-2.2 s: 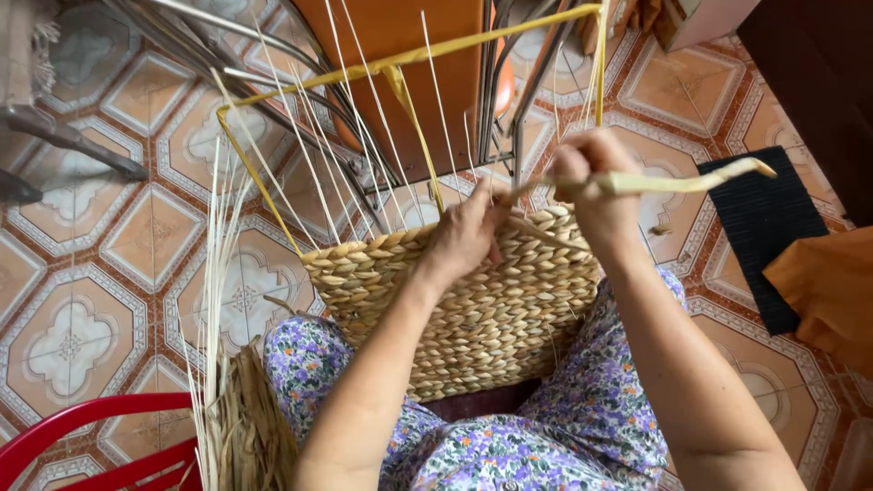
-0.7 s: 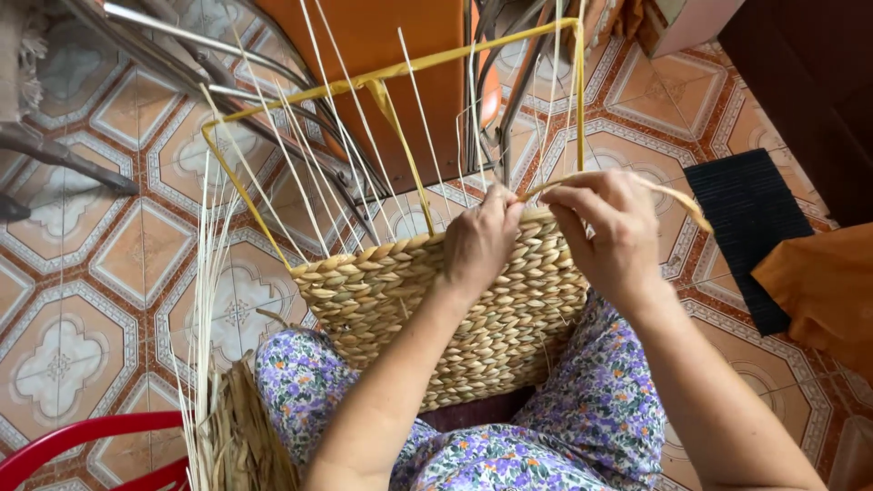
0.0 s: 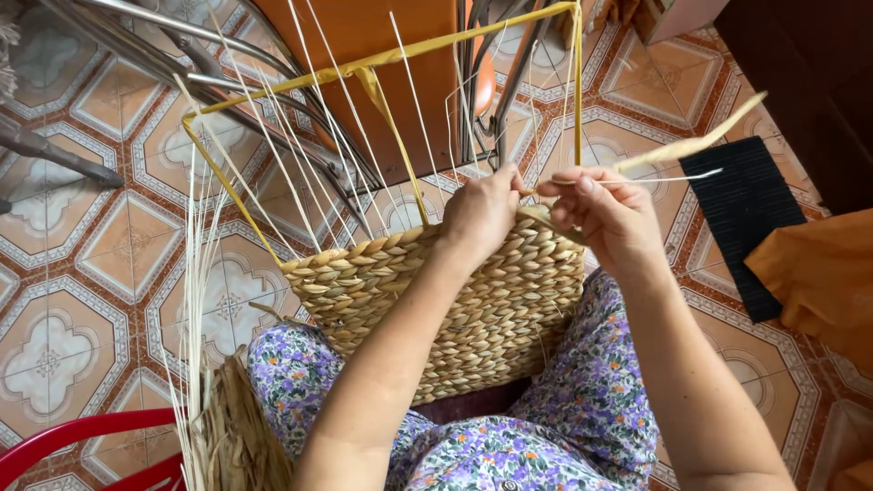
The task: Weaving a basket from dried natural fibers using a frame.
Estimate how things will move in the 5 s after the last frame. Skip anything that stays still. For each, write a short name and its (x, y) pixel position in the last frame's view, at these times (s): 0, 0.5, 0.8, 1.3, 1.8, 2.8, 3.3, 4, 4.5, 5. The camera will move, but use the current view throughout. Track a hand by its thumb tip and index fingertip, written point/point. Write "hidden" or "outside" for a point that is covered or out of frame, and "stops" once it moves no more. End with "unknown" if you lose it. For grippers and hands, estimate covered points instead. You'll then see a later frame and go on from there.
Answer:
woven basket on yellow frame: (439, 293) (441, 294) (444, 289) (442, 289) (447, 290) (444, 287) (440, 287) (444, 290) (444, 282) (452, 280)
dried fiber weaving strand: (648, 157) (550, 202) (554, 200) (640, 163) (694, 106) (574, 196) (648, 135) (592, 190) (593, 193) (585, 120)
left hand: (513, 189)/(517, 192) (527, 185)/(529, 193) (511, 193)/(499, 186) (537, 198)/(532, 202) (531, 199)/(530, 196) (528, 198)/(521, 178) (545, 189)/(539, 189) (557, 194)/(560, 194) (537, 185)/(536, 165) (576, 203)/(566, 203)
right hand: (584, 182)/(567, 178) (577, 204)/(586, 201) (587, 210)/(603, 205) (580, 182)/(583, 174) (585, 157)/(581, 155) (604, 216)/(610, 203) (574, 196)/(569, 188) (590, 199)/(596, 170) (613, 203)/(620, 188) (585, 169)/(582, 156)

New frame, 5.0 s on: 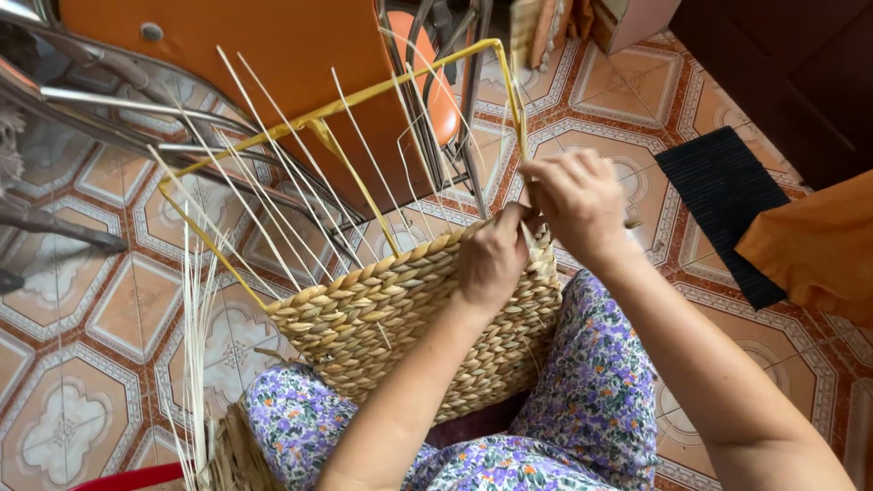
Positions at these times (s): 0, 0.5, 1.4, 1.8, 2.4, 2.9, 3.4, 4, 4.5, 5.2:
dried fiber weaving strand: (524, 136) (495, 134) (468, 152) (505, 148) (494, 145) (514, 284) (513, 208) (461, 230) (490, 217) (502, 156)
left hand: (532, 215)/(523, 216) (523, 197)/(523, 191) (525, 191)/(530, 189) (508, 203)/(514, 193) (527, 193)/(510, 193) (502, 261)/(515, 251) (515, 199)/(515, 195) (458, 233)/(458, 234) (481, 237)/(478, 226) (499, 208)/(503, 204)
right hand: (532, 182)/(526, 171) (529, 170)/(516, 154) (558, 225)/(557, 202) (541, 196)/(541, 180) (543, 206)/(532, 190) (532, 212)/(520, 193) (525, 190)/(523, 185) (520, 188)/(523, 187) (524, 199)/(513, 184) (515, 198)/(515, 192)

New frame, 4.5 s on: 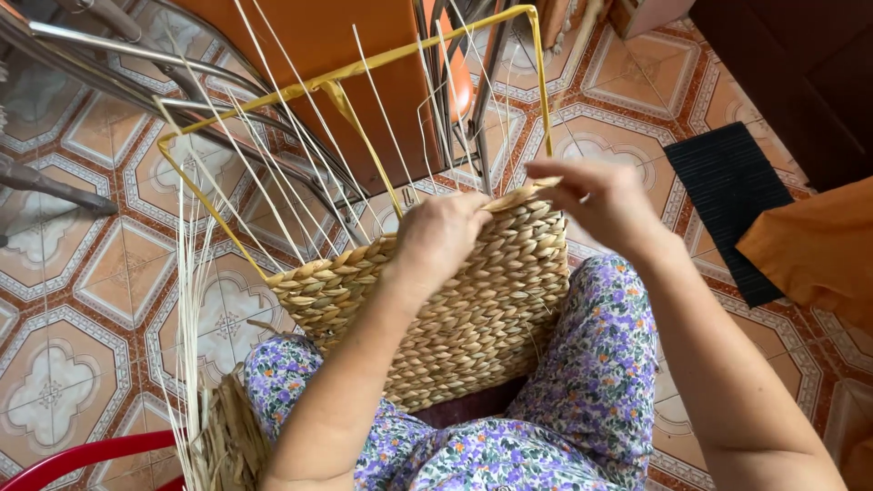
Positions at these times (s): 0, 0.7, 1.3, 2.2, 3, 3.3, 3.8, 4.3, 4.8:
dried fiber weaving strand: (505, 200) (523, 139) (491, 252) (475, 140) (452, 213) (479, 204) (469, 191) (463, 276) (459, 256)
left hand: (494, 220)/(492, 209) (515, 192)/(519, 188) (461, 216)/(461, 210) (491, 197)/(497, 175) (440, 220)/(444, 217) (505, 235)/(471, 215) (476, 213)/(458, 206) (501, 214)/(495, 211) (451, 223)/(439, 225)
right hand: (543, 184)/(534, 168) (531, 183)/(531, 177) (515, 186)/(521, 184) (514, 192)/(515, 184) (501, 183)/(503, 179) (505, 177)/(503, 170) (487, 197)/(484, 185) (498, 190)/(500, 186) (489, 194)/(491, 189)

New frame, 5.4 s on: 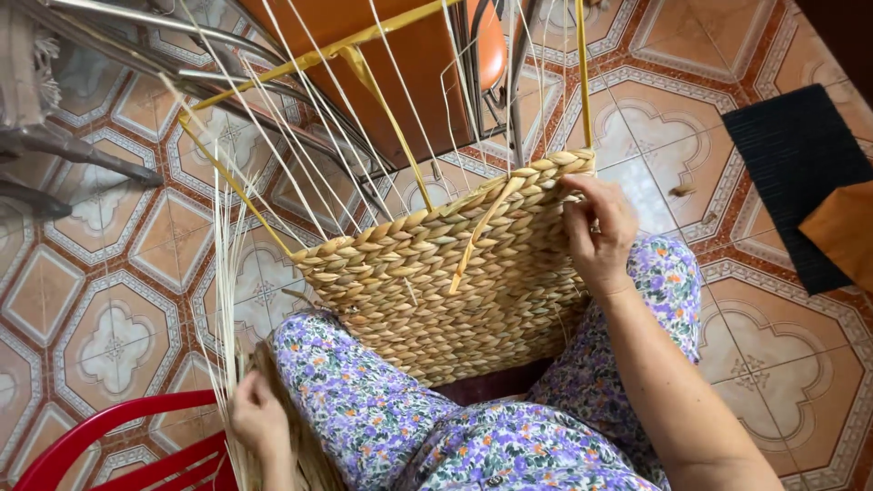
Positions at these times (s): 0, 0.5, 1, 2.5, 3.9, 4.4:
long dried fiber strand: hidden hidden (268, 415) (370, 227) (385, 234) (363, 241)
left hand: (263, 383)/(256, 376) (278, 400)/(288, 400) (248, 383)/(251, 377) (491, 225)/(490, 181) (508, 206)/(498, 168) (467, 182)/(456, 170)
right hand: (573, 202)/(571, 179) (569, 201)/(568, 180) (574, 203)/(572, 181) (516, 208)/(520, 175) (516, 154)/(529, 150) (493, 181)/(491, 169)

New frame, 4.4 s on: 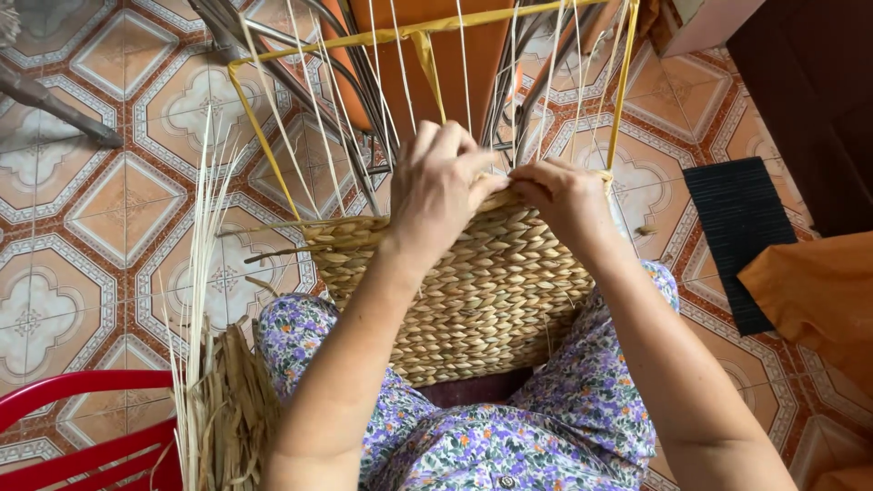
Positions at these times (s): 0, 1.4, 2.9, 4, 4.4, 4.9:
long dried fiber strand: (382, 229) (389, 237) (413, 261) (398, 249) (383, 234) (391, 221)
long dried fiber strand: hidden hidden (245, 414) (418, 264) (390, 244) (365, 230)
left hand: (504, 180)/(492, 168) (473, 208)/(480, 196) (247, 411)/(249, 396) (392, 251)/(394, 235) (500, 234)/(507, 196) (518, 174)/(511, 170)
right hand: (518, 185)/(518, 173) (516, 173)/(516, 167) (560, 193)/(553, 187) (468, 254)/(469, 217) (525, 208)/(520, 199) (541, 183)/(550, 179)

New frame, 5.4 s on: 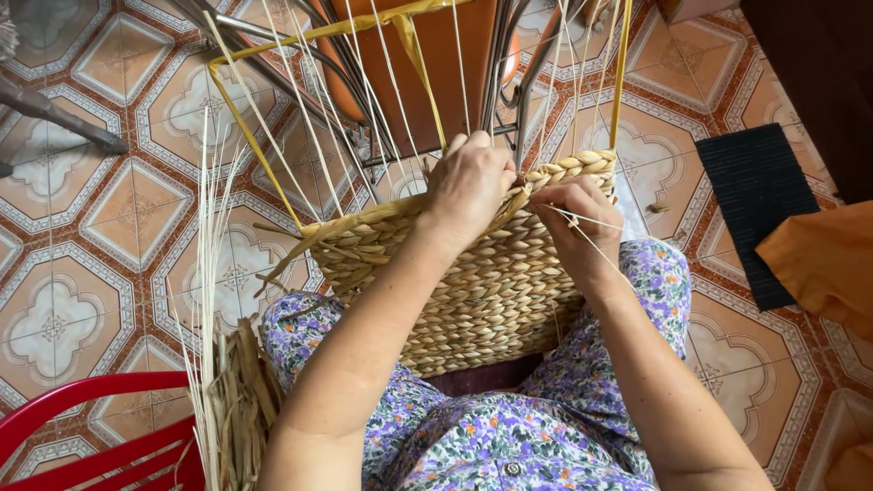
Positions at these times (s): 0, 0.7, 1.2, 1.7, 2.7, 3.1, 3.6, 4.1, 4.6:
long dried fiber strand: (389, 215) (390, 227) (402, 170) (422, 196) (382, 206) (371, 226) (362, 235) (439, 228) (426, 224)
long dried fiber strand: (382, 229) (382, 241) (387, 235) (457, 250) (469, 232) (385, 250) (378, 181) (376, 141) (418, 204)
left hand: (514, 176)/(510, 174) (483, 180)/(488, 172) (497, 193)/(485, 180) (478, 175)/(479, 188) (462, 194)/(455, 186) (453, 212)/(450, 188) (471, 202)/(457, 201) (426, 146)/(460, 158) (425, 203)/(415, 196)
right hand: (533, 203)/(539, 195) (529, 152)/(531, 150) (499, 173)/(505, 163) (504, 170)/(511, 162) (493, 173)/(498, 166) (505, 156)/(504, 148) (478, 183)/(480, 173) (482, 170)/(477, 167) (473, 177)/(480, 171)

